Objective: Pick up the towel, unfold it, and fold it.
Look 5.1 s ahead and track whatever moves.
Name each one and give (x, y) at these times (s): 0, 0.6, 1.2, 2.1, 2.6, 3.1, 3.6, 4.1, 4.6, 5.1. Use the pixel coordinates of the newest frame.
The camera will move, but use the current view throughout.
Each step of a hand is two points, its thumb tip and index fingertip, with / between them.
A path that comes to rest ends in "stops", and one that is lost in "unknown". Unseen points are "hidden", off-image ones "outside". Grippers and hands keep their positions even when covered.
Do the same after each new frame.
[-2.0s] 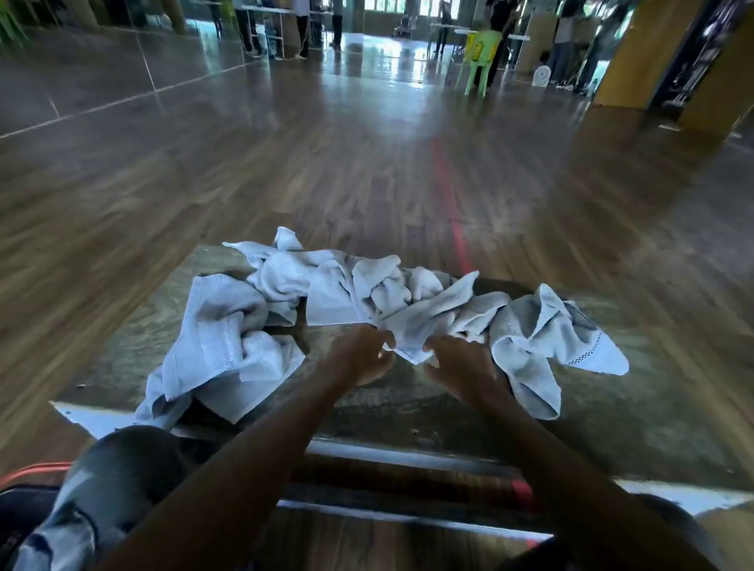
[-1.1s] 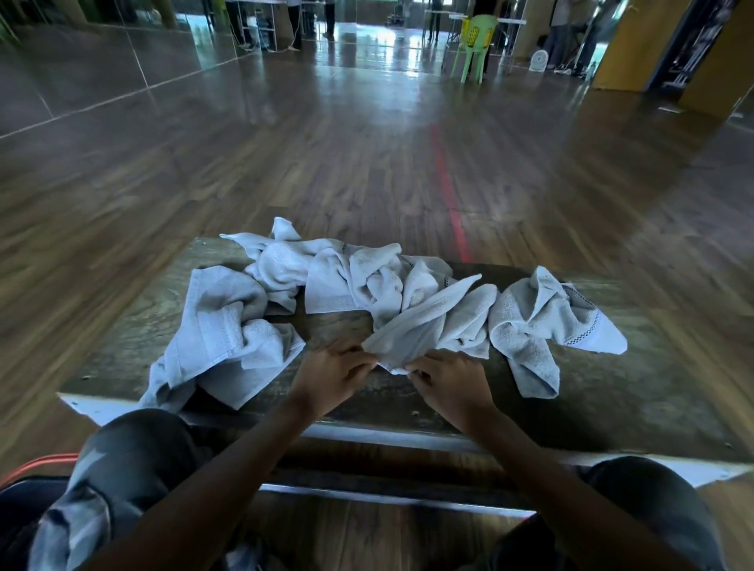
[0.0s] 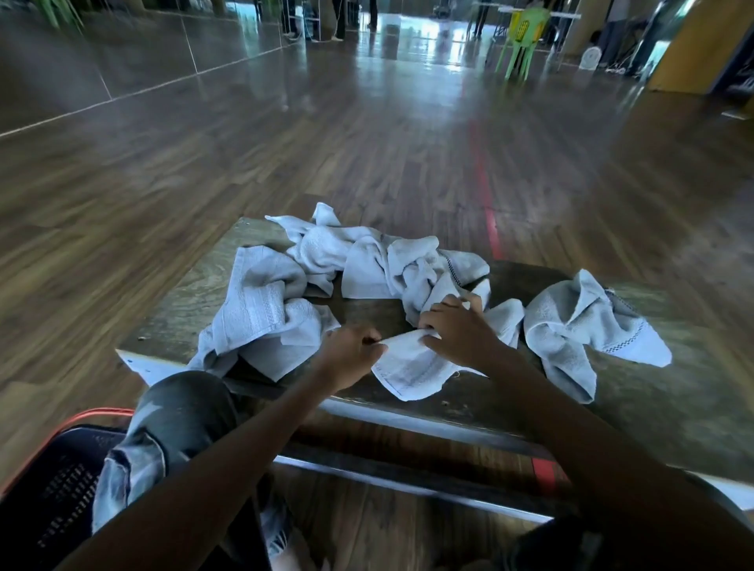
white towel with checkered stripe: (431, 351) (465, 248) (526, 104) outside (559, 22) (480, 202) (440, 343) (433, 356) (439, 340) (439, 343)
left hand: (385, 345)/(381, 344) (404, 137)/(394, 140) outside outside outside outside (346, 250)/(351, 248) (318, 385)/(334, 376) (335, 353)/(347, 350) (345, 372)/(352, 371)
right hand: (421, 328)/(420, 324) (531, 159)/(523, 159) outside unknown

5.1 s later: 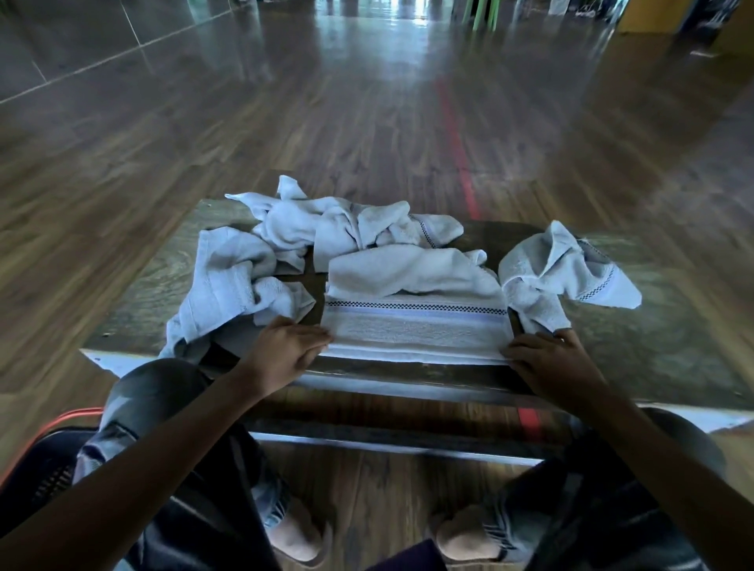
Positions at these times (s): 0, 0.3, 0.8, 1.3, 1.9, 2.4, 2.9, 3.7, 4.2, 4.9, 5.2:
white towel with checkered stripe: (415, 306) (416, 308) (414, 316) (411, 319) (418, 286) (438, 192) (441, 162) (433, 263) (420, 308) (422, 312) (421, 314)
left hand: (322, 345)/(330, 343) (332, 367)/(332, 356) (316, 373)/(325, 365) (310, 369)/(319, 358) (313, 287)/(317, 288) (296, 72)/(307, 75) outside (293, 112)/(300, 119) (324, 272)/(330, 278) (323, 312)/(334, 312) (320, 332)/(330, 330)
right hand: (514, 361)/(506, 357) (515, 374)/(507, 357) (516, 388)/(512, 375) (514, 392)/(512, 386) (534, 310)/(533, 308) (616, 94)/(601, 98) outside/(646, 3) (602, 136)/(597, 134) (527, 296)/(525, 304) (532, 340)/(525, 339) (521, 358)/(514, 359)

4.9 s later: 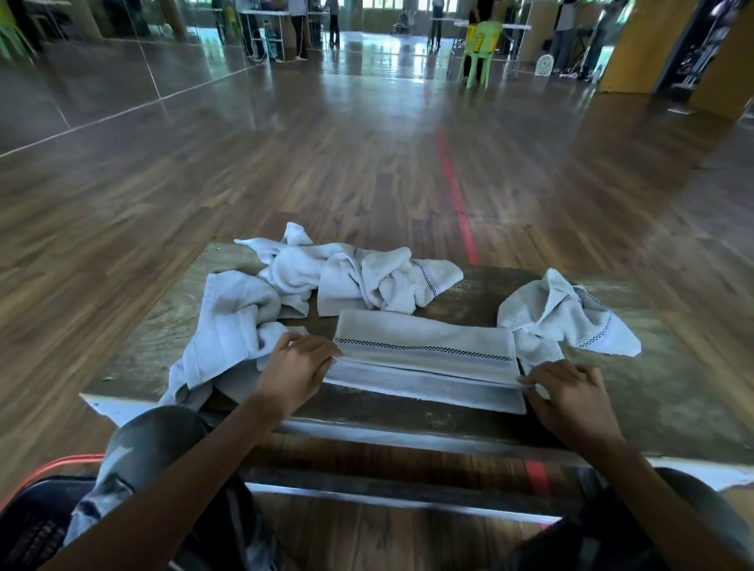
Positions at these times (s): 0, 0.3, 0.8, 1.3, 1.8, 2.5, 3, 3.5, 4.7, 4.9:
white towel with checkered stripe: (425, 359) (424, 361) (421, 387) (418, 389) (430, 387) (421, 406) (421, 406) (420, 407) (416, 394) (419, 393)
left hand: (327, 359)/(337, 358) (323, 378)/(333, 376) (321, 435)/(321, 411) (314, 415)/(318, 408) (322, 338)/(325, 343) (329, 367)/(332, 359) (362, 354)/(363, 356) (364, 352)/(361, 355) (334, 351)/(346, 341) (338, 341)/(347, 337)
right hand: (535, 390)/(529, 388) (526, 408)/(519, 409) (522, 446)/(525, 437) (536, 422)/(531, 416) (561, 347)/(548, 343) (507, 368)/(500, 368) (485, 370)/(480, 362) (487, 363)/(484, 368) (496, 357)/(493, 351) (496, 350)/(492, 349)

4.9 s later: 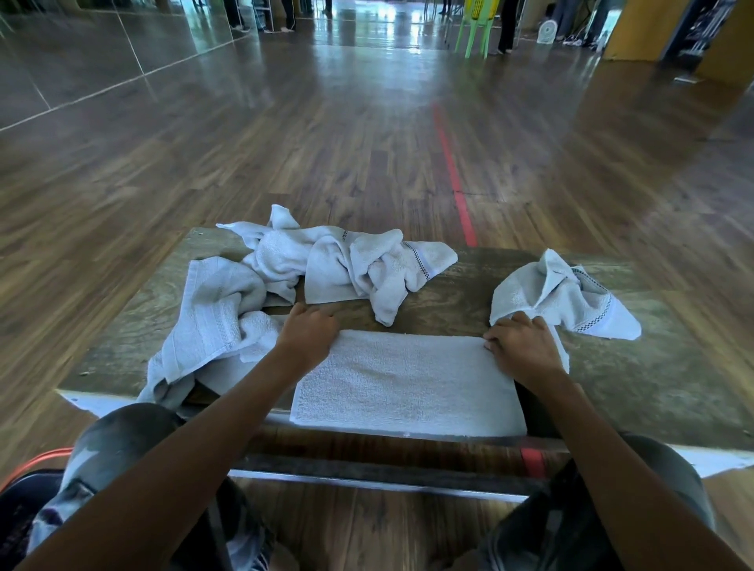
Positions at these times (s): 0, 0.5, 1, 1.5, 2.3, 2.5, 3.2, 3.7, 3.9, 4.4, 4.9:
white towel with checkered stripe: (410, 383) (415, 382) (407, 379) (406, 377) (407, 379) (402, 377) (362, 370) (350, 383) (355, 384) (406, 410) (406, 410)
left hand: (326, 330)/(336, 326) (377, 333)/(378, 335) (393, 369)/(389, 336) (436, 385)/(437, 371) (517, 435)/(508, 426) (506, 423)/(498, 418) (334, 386)/(328, 389) (294, 403)/(287, 410) (301, 393)/(292, 389) (357, 360)/(359, 353) (369, 350)/(371, 346)
right hand: (490, 336)/(486, 335) (465, 346)/(459, 341) (423, 376)/(426, 340) (500, 352)/(499, 347) (501, 347)/(503, 342) (503, 347)/(503, 341) (363, 307)/(358, 309) (319, 329)/(316, 328) (328, 328)/(317, 332) (438, 358)/(436, 353) (448, 367)/(451, 362)

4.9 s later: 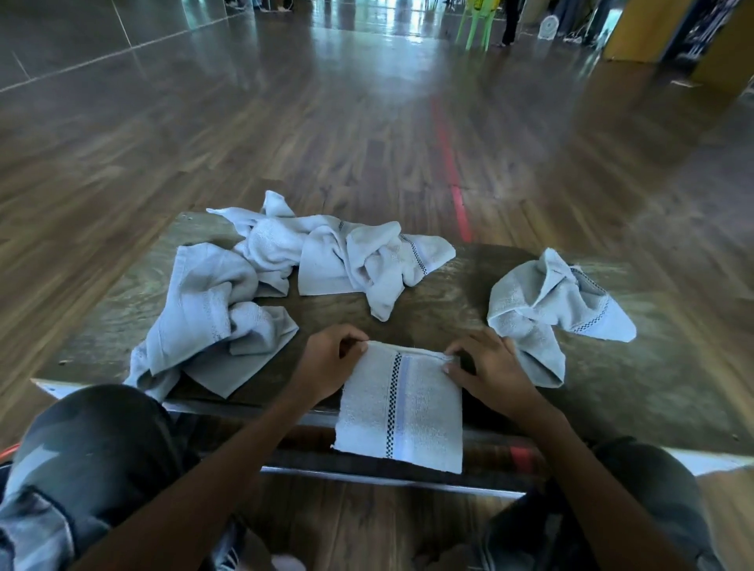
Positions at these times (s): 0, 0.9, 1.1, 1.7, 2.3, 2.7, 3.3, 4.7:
white towel with checkered stripe: (401, 405) (403, 393) (400, 392) (401, 395) (402, 392) (402, 388) (401, 388) (406, 359)
left hand: (364, 344)/(367, 339) (356, 337)/(359, 342) (352, 337)/(353, 341) (379, 346)/(380, 346) (379, 339)/(373, 340) (380, 333)/(374, 334) (389, 378)/(375, 336) (398, 406)/(393, 398)
right hand: (445, 363)/(448, 357) (441, 346)/(438, 345) (436, 344)/(433, 340) (431, 350)/(433, 350) (435, 341)/(434, 343) (434, 342)/(433, 342) (415, 374)/(433, 332) (388, 347)/(394, 315)

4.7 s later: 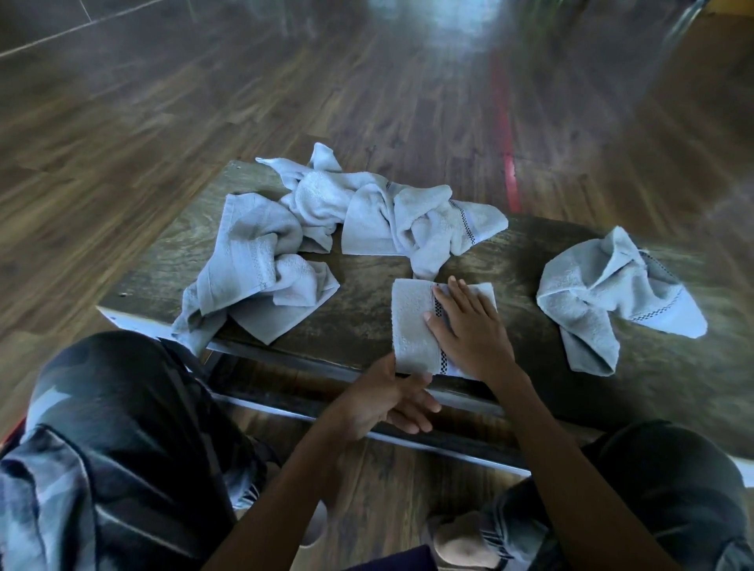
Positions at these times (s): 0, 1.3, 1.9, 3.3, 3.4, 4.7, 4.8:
left hand: (437, 374)/(431, 365) (405, 361)/(383, 340) (475, 327)/(467, 291) (474, 323)/(469, 288) stops
right hand: (431, 314)/(438, 282) (458, 299)/(453, 283) (493, 355)/(498, 346) (483, 362)/(489, 370) (485, 362)/(494, 375) (491, 378)/(497, 366) (492, 377)/(496, 360)

